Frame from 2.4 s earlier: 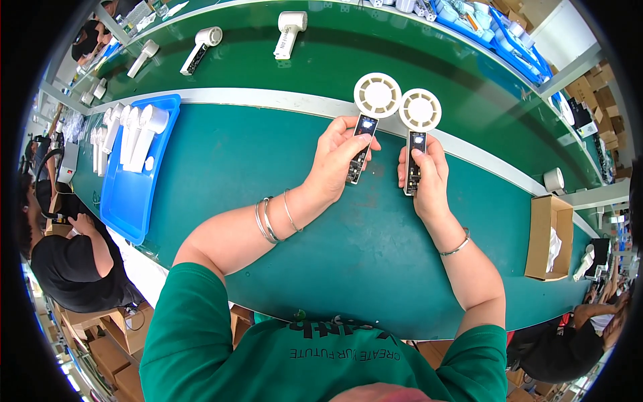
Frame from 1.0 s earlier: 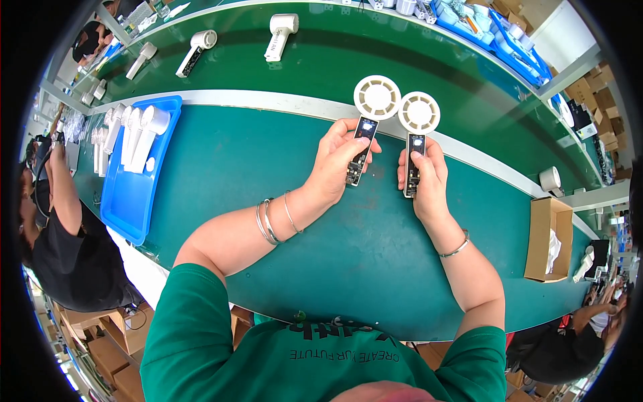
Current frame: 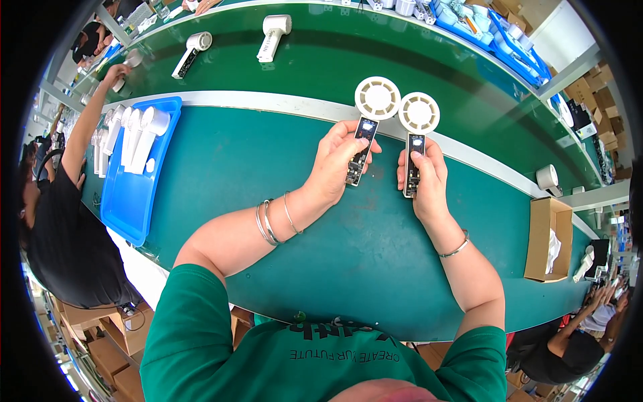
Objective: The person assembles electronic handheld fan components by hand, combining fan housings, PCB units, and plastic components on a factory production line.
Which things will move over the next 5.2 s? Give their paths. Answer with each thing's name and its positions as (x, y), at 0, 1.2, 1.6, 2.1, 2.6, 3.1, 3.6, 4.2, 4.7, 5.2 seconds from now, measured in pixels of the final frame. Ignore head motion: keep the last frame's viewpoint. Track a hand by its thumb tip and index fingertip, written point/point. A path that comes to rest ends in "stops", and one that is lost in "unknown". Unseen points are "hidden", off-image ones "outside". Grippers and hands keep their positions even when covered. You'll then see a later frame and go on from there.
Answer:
white handheld fan with exposed circuit board: (371, 117) (328, 97) (328, 179) (259, 237) (244, 270) (244, 269) (233, 275) (214, 249) (240, 275) (229, 227)
white handheld fan with exposed circuit board: (417, 131) (455, 129) (556, 236) (439, 259) (429, 278) (441, 274) (428, 286) (498, 285) (430, 275) (486, 246)
left hand: (363, 138)/(366, 134) (336, 135)/(330, 107) (312, 215)/(315, 170) (239, 262)/(249, 231) (221, 286)/(231, 261) (230, 288)/(235, 266) (218, 296)/(225, 272) (193, 282)/(181, 243) (226, 288)/(230, 262) (224, 256)/(216, 220)
right hand: (414, 152)/(410, 139) (425, 159)/(436, 144) (502, 258)/(528, 215) (443, 287)/(442, 269) (440, 304)/(444, 274) (444, 304)/(448, 279) (435, 310)/(441, 290) (478, 318)/(498, 291) (437, 300)/(438, 291) (474, 278)/(478, 271)

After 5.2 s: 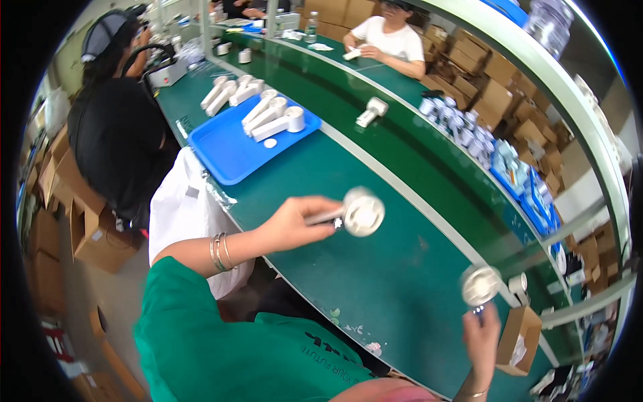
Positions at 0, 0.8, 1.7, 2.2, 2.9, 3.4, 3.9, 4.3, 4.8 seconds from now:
white handheld fan with exposed circuit board: (351, 214) (339, 161) (379, 235) (316, 187) (457, 169) (308, 228) (112, 181) (68, 154) (151, 125)
white handheld fan with exposed circuit board: (480, 293) (589, 327) (480, 294) (565, 371) (571, 287) (555, 374) (544, 375) (565, 357) (597, 323)
left hand: (333, 229)/(343, 206) (378, 215)/(368, 144) (362, 235)/(373, 223) (394, 217)/(366, 154) (444, 192)/(440, 163) (360, 262)/(364, 197) (127, 233)/(130, 144) (117, 248)/(106, 131) (208, 190)/(216, 84)
right hand: (469, 314)/(472, 312) (559, 348)/(576, 310) (453, 314)/(461, 305) (542, 374)/(567, 343) (548, 310)/(554, 279) (540, 361)/(569, 338) (537, 394)/(556, 378) (578, 373)/(578, 359) (569, 359)/(566, 342)

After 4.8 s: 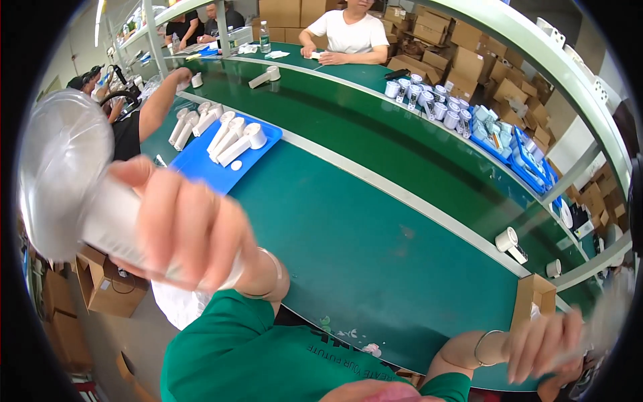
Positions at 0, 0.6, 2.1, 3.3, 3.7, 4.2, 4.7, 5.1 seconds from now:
white handheld fan with exposed circuit board: (95, 196) (136, 199) (411, 133) (390, 127) stops
white handheld fan with exposed circuit board: (603, 327) (581, 300) (470, 165) (454, 158) stops
white handheld fan with exposed circuit board: (510, 243) (510, 243) (510, 243) (503, 264) (488, 216) (426, 214) (430, 230) (439, 230)
white handheld fan with exposed circuit board: (554, 268) (554, 268) (554, 268) (554, 268) (554, 268) (554, 268) (543, 262) (542, 250)
left hand: (136, 246)/(122, 154) (170, 207)/(171, 144) (411, 148)/(404, 143) (426, 209)/(425, 199) (433, 230)/(438, 199) (418, 235)/(418, 219) (420, 241)/(422, 228) (429, 239)/(428, 229)
right hand: (578, 353)/(573, 336) (570, 312)/(578, 269) (467, 170)/(466, 178) (495, 273)/(501, 245) (490, 210)/(491, 204) (529, 227)/(533, 223) (536, 278)/(551, 257) (542, 260)/(552, 239)

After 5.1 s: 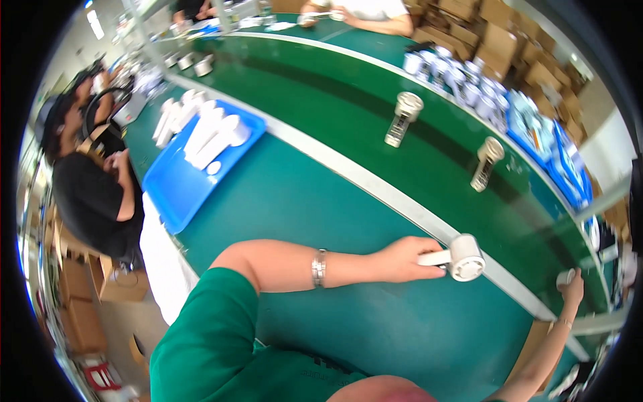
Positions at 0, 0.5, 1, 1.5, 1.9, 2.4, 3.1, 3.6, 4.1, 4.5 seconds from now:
white handheld fan with exposed circuit board: (455, 258) (445, 220) (423, 221) (408, 205) (402, 191) stops
white handheld fan with exposed circuit board: (566, 279) (435, 304) (440, 288) (468, 250) (475, 269) stops
left hand: (439, 277)/(442, 262) (438, 230)/(441, 242) (418, 238)/(418, 239) (394, 210)/(401, 219) (389, 194)/(399, 193) unknown
right hand: (563, 290)/(579, 268) (440, 316)/(456, 278) (446, 305)/(455, 297) (432, 242)/(438, 232) (435, 242)/(440, 235) (437, 237)/(444, 233) stops

